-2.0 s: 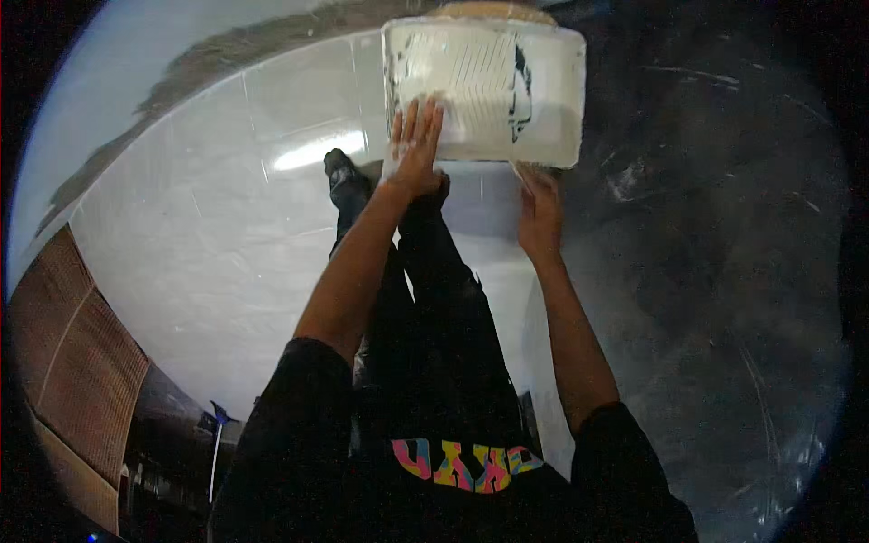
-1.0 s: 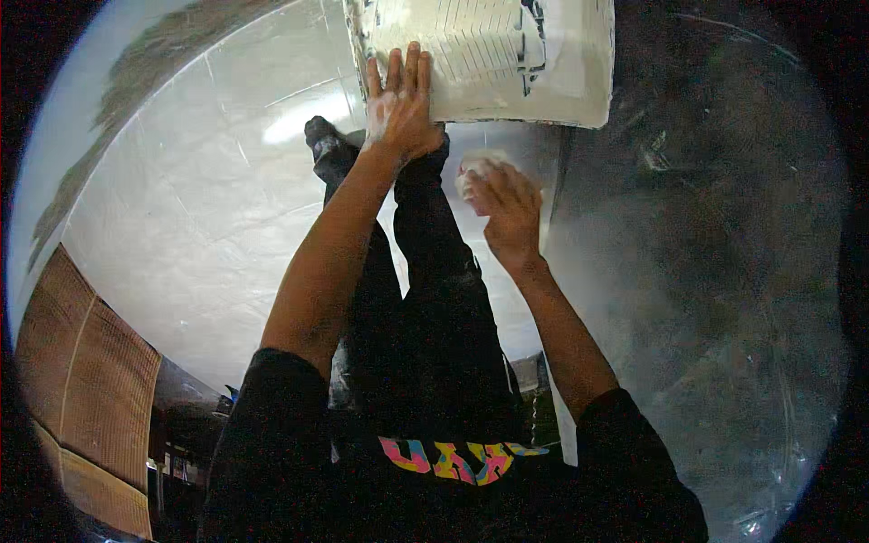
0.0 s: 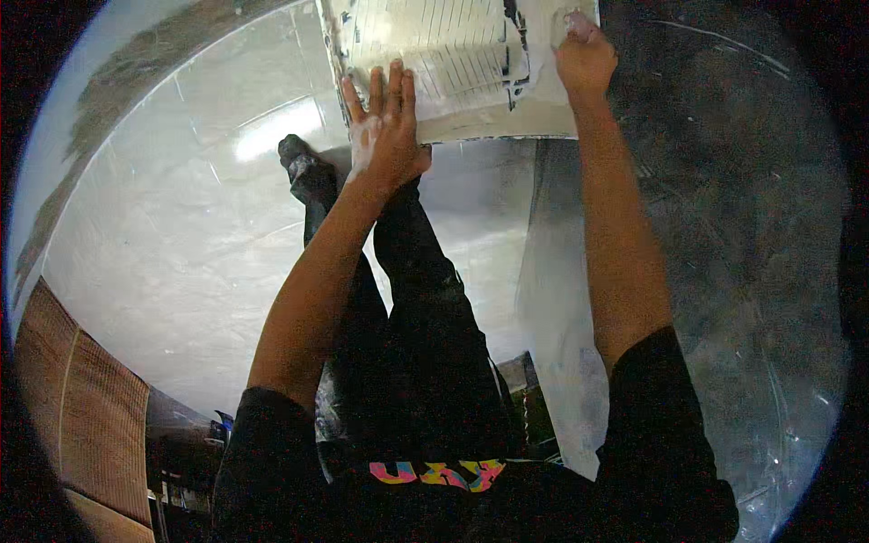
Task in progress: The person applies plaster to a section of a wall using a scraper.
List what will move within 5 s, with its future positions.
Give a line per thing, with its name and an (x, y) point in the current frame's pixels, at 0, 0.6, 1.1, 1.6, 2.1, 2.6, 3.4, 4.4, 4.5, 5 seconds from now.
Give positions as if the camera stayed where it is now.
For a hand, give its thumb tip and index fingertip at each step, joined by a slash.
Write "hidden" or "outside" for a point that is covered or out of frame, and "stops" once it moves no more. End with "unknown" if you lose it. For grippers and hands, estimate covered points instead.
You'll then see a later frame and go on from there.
pink plastic plaster scraper: (573, 26) (526, 24) (485, 84) (492, 69) (526, 69) (525, 42) hidden hidden hidden hidden
left hand: (417, 145)/(406, 74) (424, 150)/(409, 72) (415, 150)/(403, 73) (425, 150)/(407, 72) (419, 144)/(422, 68) (391, 92)/(377, 16) unknown
right hand: (571, 31)/(575, 19) (524, 47)/(528, 27) (486, 102)/(480, 76) (503, 75)/(479, 48) (528, 80)/(523, 50) (524, 72)/(526, 26) unknown

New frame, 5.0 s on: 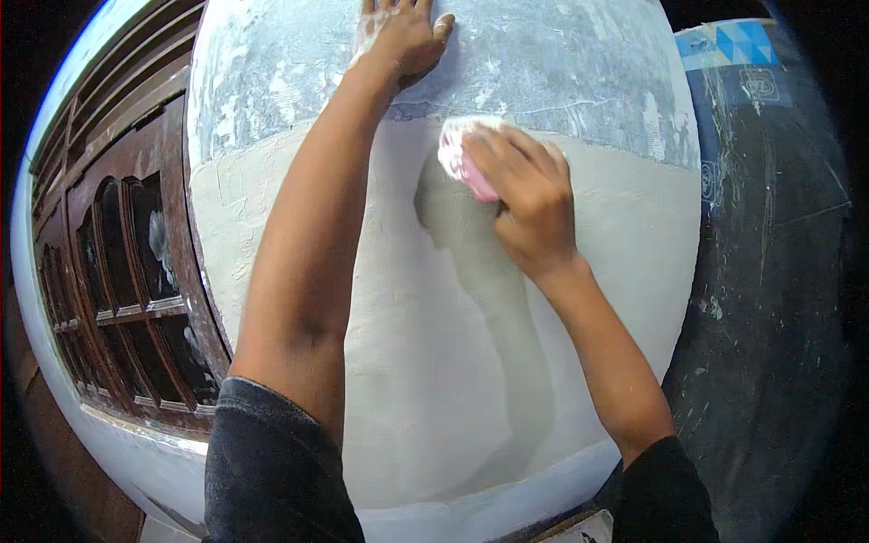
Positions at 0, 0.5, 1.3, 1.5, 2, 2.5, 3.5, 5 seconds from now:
pink plastic plaster scraper: (472, 156) (479, 166) (500, 241) (482, 169) (500, 177) (512, 180) (510, 177) (536, 247)
left hand: (445, 18)/outside (418, 18)/outside (409, 20)/outside stops
right hand: (504, 181)/(470, 141) (507, 193)/(478, 155) (524, 258)/(495, 227) (512, 203)/(480, 163) (515, 209)/(493, 169) (528, 218)/(502, 174) (519, 214)/(496, 166) (527, 273)/(514, 241)

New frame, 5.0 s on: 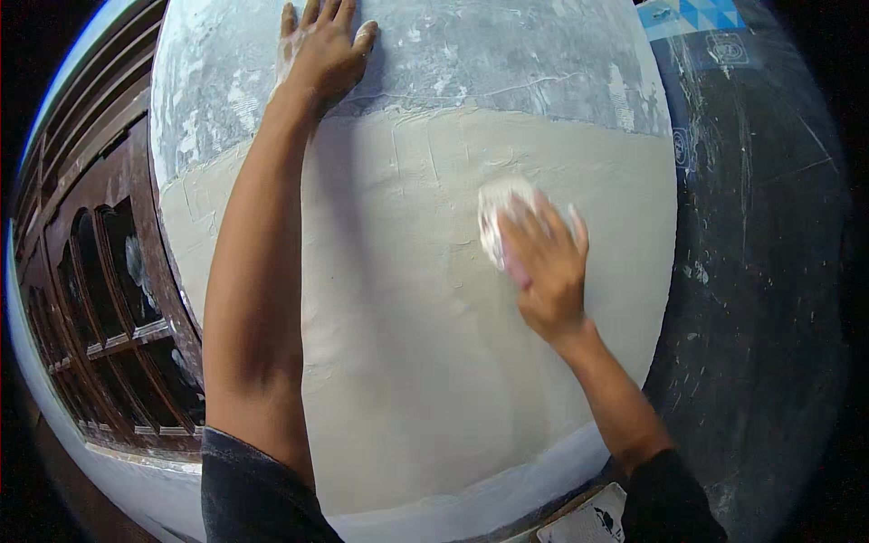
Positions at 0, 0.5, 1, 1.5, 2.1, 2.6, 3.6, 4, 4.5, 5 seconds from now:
pink plastic plaster scraper: (509, 228) (503, 280) (450, 313) (465, 286) (487, 289) (496, 218) (633, 503) (625, 504) (627, 513) (617, 524)
right hand: (503, 256)/(486, 224) (500, 294)/(488, 266) (452, 325)/(436, 296) (462, 302)/(452, 268) (488, 303)/(471, 276) (505, 240)/(493, 206) (636, 508)/(636, 496) (628, 508)/(625, 497) (626, 520)/(625, 511) (622, 530)/(616, 519)

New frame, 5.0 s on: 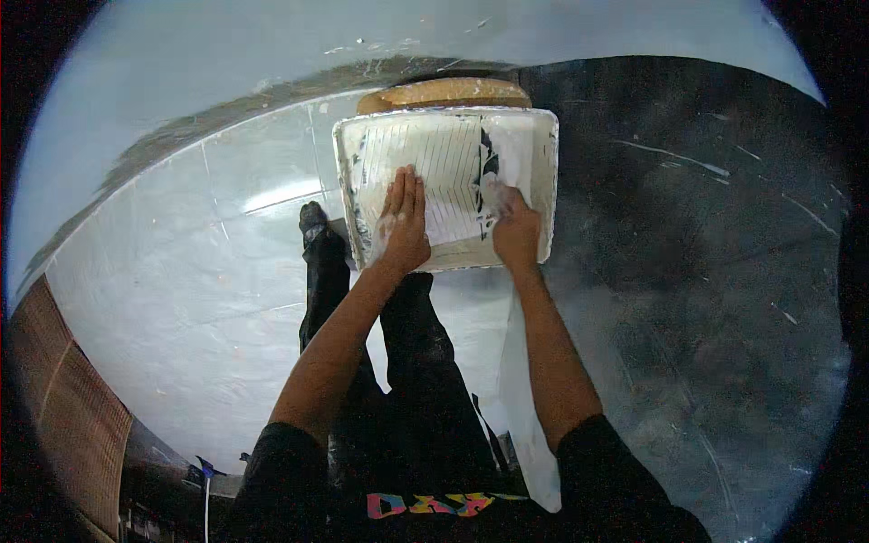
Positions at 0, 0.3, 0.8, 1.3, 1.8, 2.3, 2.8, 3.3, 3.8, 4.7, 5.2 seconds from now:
pink plastic plaster scraper: (498, 195) (493, 155) (476, 231) (555, 171) hidden hidden hidden hidden hidden hidden hidden
left hand: (413, 224)/(417, 176) (414, 227)/(416, 176) (413, 227)/(417, 173) (370, 211)/(401, 113) unknown
right hand: (498, 215)/(502, 185) (500, 179)/(495, 148) (485, 238)/(474, 218) (537, 187)/(543, 150) unknown

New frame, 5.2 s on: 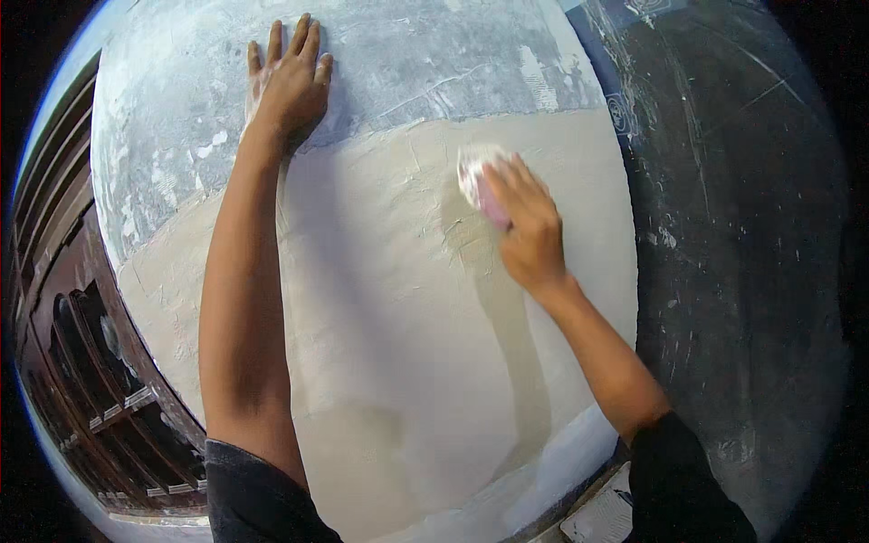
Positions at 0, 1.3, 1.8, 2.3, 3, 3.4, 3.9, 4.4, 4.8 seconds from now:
pink plastic plaster scraper: (485, 182) (445, 235) (452, 183) (481, 144) (484, 285) (579, 489) (648, 527) (635, 504) (643, 513)
left hand: (316, 57)/(310, 21) (320, 66)/(308, 30) (328, 63)/(312, 27) (332, 66)/(315, 28) (319, 73)/(306, 36) (505, 312)/(484, 262) (601, 542)/(602, 520) (603, 528)/(614, 503) (599, 531)/(611, 505)
right hand: (500, 212)/(476, 176) (466, 257)/(441, 226) (481, 209)/(449, 177) (507, 181)/(480, 143) (498, 311)/(478, 287) (587, 497)/(581, 484) (648, 531)/(649, 523) (630, 516)/(637, 503) (629, 522)/(645, 511)

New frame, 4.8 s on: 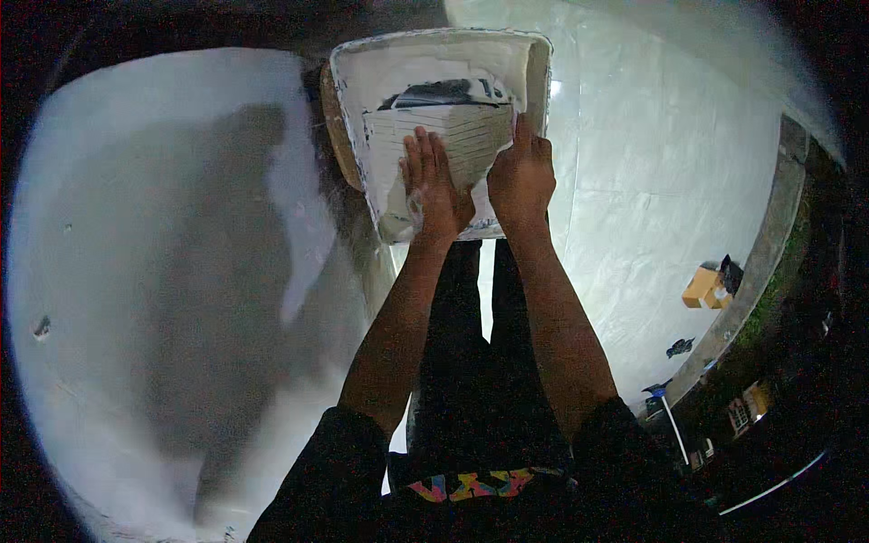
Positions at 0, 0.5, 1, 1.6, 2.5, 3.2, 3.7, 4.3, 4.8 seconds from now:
pink plastic plaster scraper: (520, 119) (500, 106) (488, 81) (461, 108) (493, 99) (509, 163) hidden hidden hidden
left hand: (464, 182)/(432, 134) (473, 180)/(433, 136) (474, 179)/(437, 134) (468, 181)/(432, 135) (473, 181)/(436, 134) (424, 208)/(376, 158) unknown
right hand: (510, 153)/(520, 115) (492, 141)/(503, 104) (491, 126)/(493, 85) (477, 138)/(466, 103) (492, 136)/(498, 105) (524, 174)/(507, 142) unknown

